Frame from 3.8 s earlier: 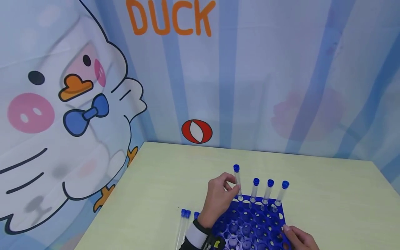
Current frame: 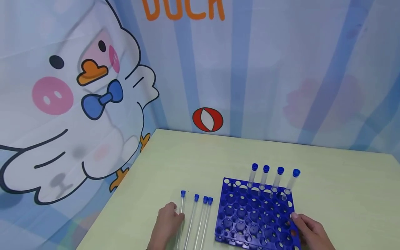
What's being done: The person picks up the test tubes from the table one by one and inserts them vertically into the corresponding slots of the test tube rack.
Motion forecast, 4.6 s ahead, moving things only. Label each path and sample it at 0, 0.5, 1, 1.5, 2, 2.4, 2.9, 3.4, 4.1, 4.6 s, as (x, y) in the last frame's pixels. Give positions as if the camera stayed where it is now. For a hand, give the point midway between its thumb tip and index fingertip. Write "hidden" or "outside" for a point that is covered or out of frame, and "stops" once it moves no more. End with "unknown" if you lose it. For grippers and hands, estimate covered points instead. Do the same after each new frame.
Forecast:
clear test tube with blue cap: (181, 216) (187, 193) (207, 179) (232, 173) (240, 173) stops
clear test tube with blue cap: (191, 222) (191, 222) (191, 222) (191, 222) (191, 222) (191, 222) (191, 222) (191, 222) (191, 222) (180, 207)
left hand: (181, 204) (188, 188) (206, 175) (229, 168) (236, 169) (236, 173) (235, 173) (229, 176) (194, 201) (190, 202)

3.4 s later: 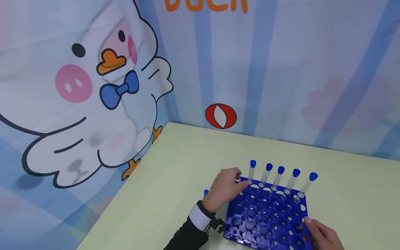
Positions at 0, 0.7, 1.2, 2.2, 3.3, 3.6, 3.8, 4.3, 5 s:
clear test tube with blue cap: (206, 194) (206, 194) (202, 202) (227, 162) (239, 171) stops
left hand: (240, 175) (203, 196) (199, 197) (226, 156) (237, 168) (236, 170) (236, 171) (223, 178) (206, 204)

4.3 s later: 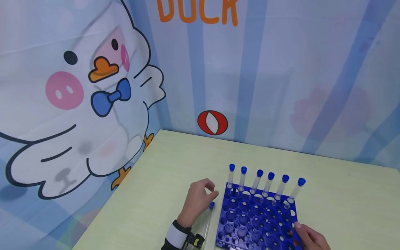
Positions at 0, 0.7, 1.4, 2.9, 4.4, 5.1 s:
clear test tube with blue cap: hidden (198, 228) (196, 228) (230, 188) (297, 199) (297, 204)
left hand: (215, 185) (199, 211) (195, 212) (230, 176) (298, 187) (295, 193)

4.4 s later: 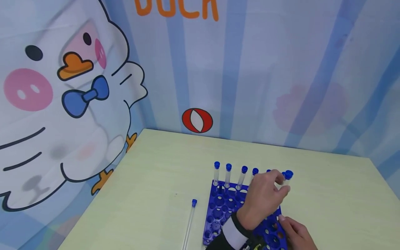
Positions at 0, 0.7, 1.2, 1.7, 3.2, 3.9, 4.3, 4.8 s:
clear test tube with blue cap: (189, 226) (189, 226) (189, 226) (189, 226) hidden (192, 225) (191, 224) (190, 200)
left hand: (280, 178) (278, 185) (277, 187) (277, 188) (202, 198) (191, 210) (191, 209) (192, 191)

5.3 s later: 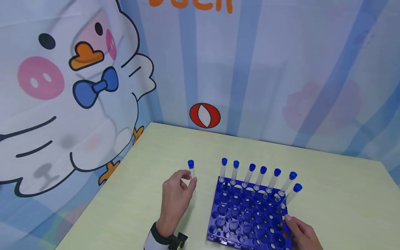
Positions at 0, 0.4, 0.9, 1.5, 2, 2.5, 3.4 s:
clear test tube with blue cap: (193, 181) (201, 180) (219, 180) (251, 181) (268, 186) (274, 190) (272, 195)
left hand: (194, 173) (202, 172) (219, 171) (250, 174) (268, 176) (273, 180) (270, 187)

